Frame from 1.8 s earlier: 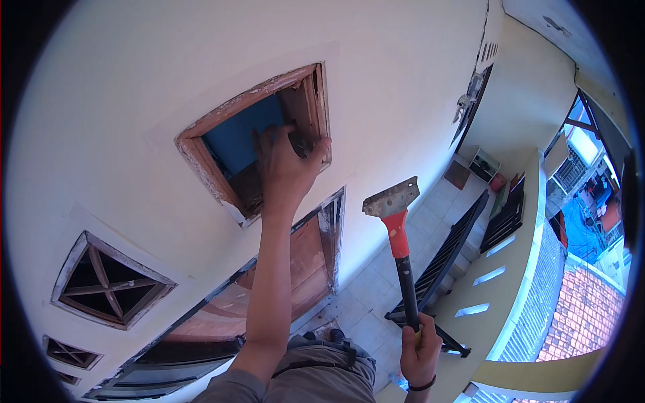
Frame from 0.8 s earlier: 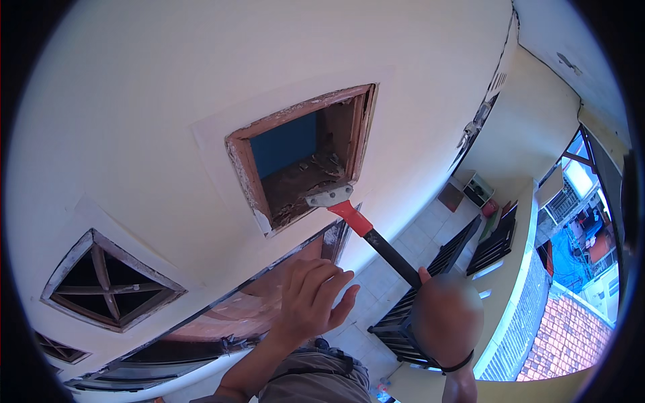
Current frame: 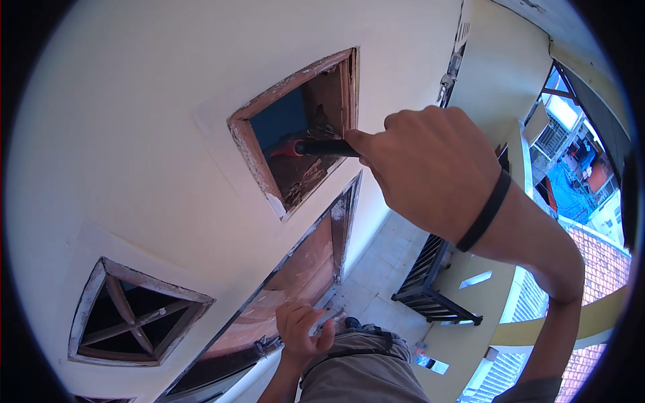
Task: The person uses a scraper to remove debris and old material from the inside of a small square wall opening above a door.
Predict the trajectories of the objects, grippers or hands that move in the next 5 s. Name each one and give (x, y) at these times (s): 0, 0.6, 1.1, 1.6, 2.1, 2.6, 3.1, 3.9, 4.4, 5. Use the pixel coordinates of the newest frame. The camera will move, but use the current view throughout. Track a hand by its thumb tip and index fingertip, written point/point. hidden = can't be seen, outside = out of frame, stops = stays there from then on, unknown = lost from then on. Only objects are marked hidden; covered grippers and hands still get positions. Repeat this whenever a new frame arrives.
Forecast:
long-handled scraper with red head and black-yellow grip: (324, 147) (361, 161) (393, 170) (400, 153) (405, 140) (395, 187) (395, 159) (406, 161) (411, 157) (417, 153)
left hand: (328, 319)/(317, 313) (319, 332)/(312, 328) (343, 235)/(339, 203) (377, 118)/(407, 111) (386, 101)/(416, 129) (379, 162)/(401, 152) (380, 124)/(403, 135) (381, 105)/(408, 132) (382, 103)/(412, 144) (371, 92)/(391, 122)
right hand: (398, 152)/(383, 135) (441, 202)/(431, 182) (441, 231)/(440, 199) (447, 214)/(443, 176) (472, 208)/(463, 168) (442, 244)/(432, 239) (441, 224)/(436, 211) unknown

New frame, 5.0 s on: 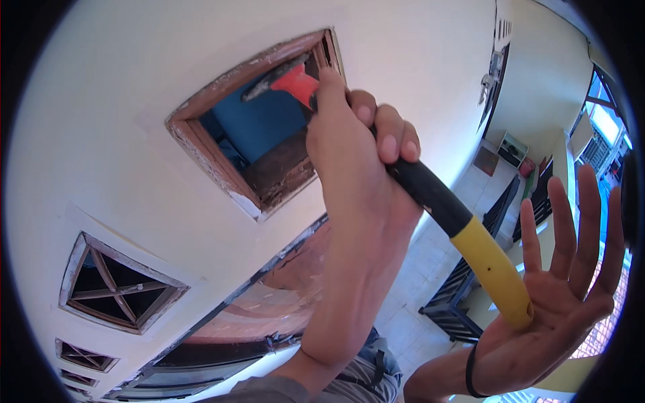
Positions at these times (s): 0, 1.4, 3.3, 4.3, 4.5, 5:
long-handled scraper with red head and black-yellow grip: (378, 146) (355, 172) (403, 126) (356, 218) (349, 211) (353, 201)
left hand: (330, 70)/(353, 105) (322, 95)/(355, 129) (347, 63)/(387, 84) (332, 181)/(356, 169) (338, 204)/(352, 179) (364, 201)/(353, 177)

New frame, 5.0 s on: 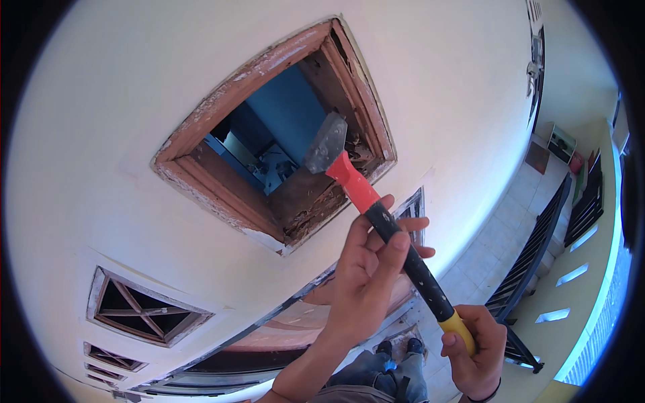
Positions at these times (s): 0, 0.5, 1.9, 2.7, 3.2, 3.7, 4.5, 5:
long-handled scraper with red head and black-yellow grip: (391, 232) (448, 235) (462, 243) (446, 258) (455, 257) (444, 265) (436, 261) (437, 264)
left hand: (402, 236)/(393, 202) (410, 323)/(424, 286) (435, 187)/(466, 230) (419, 204)/(450, 249) (425, 200)/(455, 245) (412, 205)/(438, 251) (409, 201)/(431, 253) (409, 205)/(429, 258)
right hand: (448, 330)/(449, 317) (552, 357)/(574, 306) (539, 333)/(553, 290) (528, 386)/(584, 303) unknown

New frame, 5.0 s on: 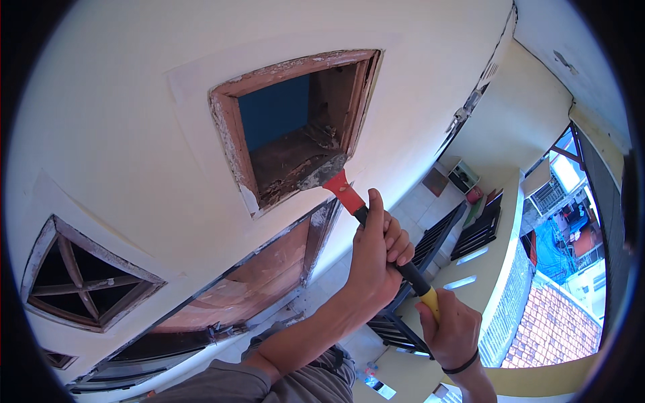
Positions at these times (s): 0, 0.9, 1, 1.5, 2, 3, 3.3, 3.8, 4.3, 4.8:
long-handled scraper with red head and black-yellow grip: (382, 237) (382, 240) (380, 239) (375, 238) (374, 235) (382, 230) (394, 231) (390, 224) (396, 219) (404, 225)
left hand: (370, 192)/(380, 231) (370, 190)/(381, 228) (367, 189)/(379, 227) (364, 190)/(375, 229) (372, 184)/(376, 222) (372, 184)/(384, 221) (375, 186)/(396, 220) (379, 178)/(392, 212) (388, 176)/(403, 207) (398, 203)/(414, 224)
right hand: (419, 304)/(438, 296) (419, 313)/(435, 308) (419, 312)/(435, 307) (415, 319)/(427, 315) (403, 316)/(414, 314) (434, 307)/(442, 300) (456, 297)/(463, 288) (445, 291)/(440, 295) (443, 300)/(453, 289) (454, 300)/(462, 290)

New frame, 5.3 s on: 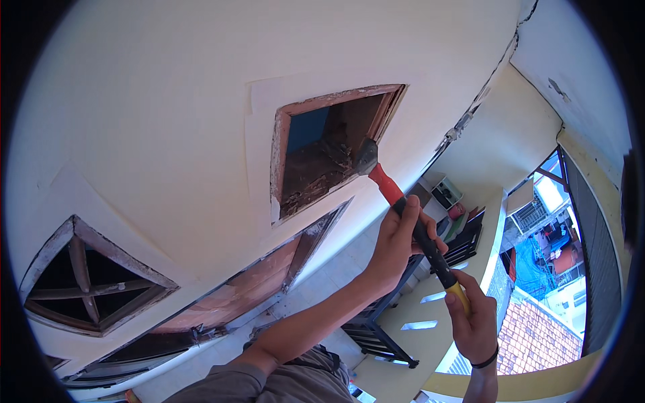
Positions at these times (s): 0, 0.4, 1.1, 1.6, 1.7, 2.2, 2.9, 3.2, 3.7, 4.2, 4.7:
long-handled scraper with red head and black-yellow grip: (413, 222) (415, 214) (415, 206) (416, 209) (418, 210) (392, 194) (402, 204) (398, 202) (387, 199) (396, 203) (369, 202)
left hand: (411, 197)/(421, 219) (408, 190)/(422, 213) (411, 182)/(427, 207) (413, 183)/(423, 206) (412, 183)/(422, 205) (385, 164)/(400, 186) (394, 175)/(412, 191) (368, 241)/(381, 231) (272, 318)/(275, 316) unknown
right hand: (451, 295)/(453, 276) (462, 288)/(461, 267) (468, 286)/(467, 264) (457, 275)/(454, 256) (461, 277)/(457, 257) (437, 264)/(436, 242) (443, 280)/(443, 253) (438, 283)/(440, 256) (433, 283)/(437, 255) (427, 291)/(432, 264) (404, 292)/(416, 263)

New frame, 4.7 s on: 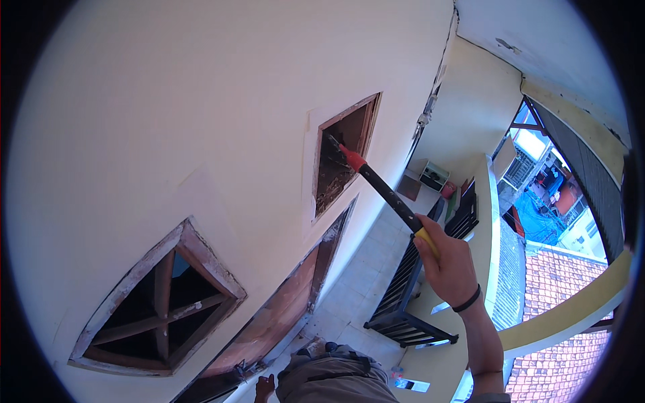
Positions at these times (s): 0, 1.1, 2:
long-handled scraper with red head and black-yellow grip: (378, 183) (394, 213) (388, 164)
right hand: (426, 241)/(427, 218) (450, 261)/(444, 231) (451, 182)/(436, 164)

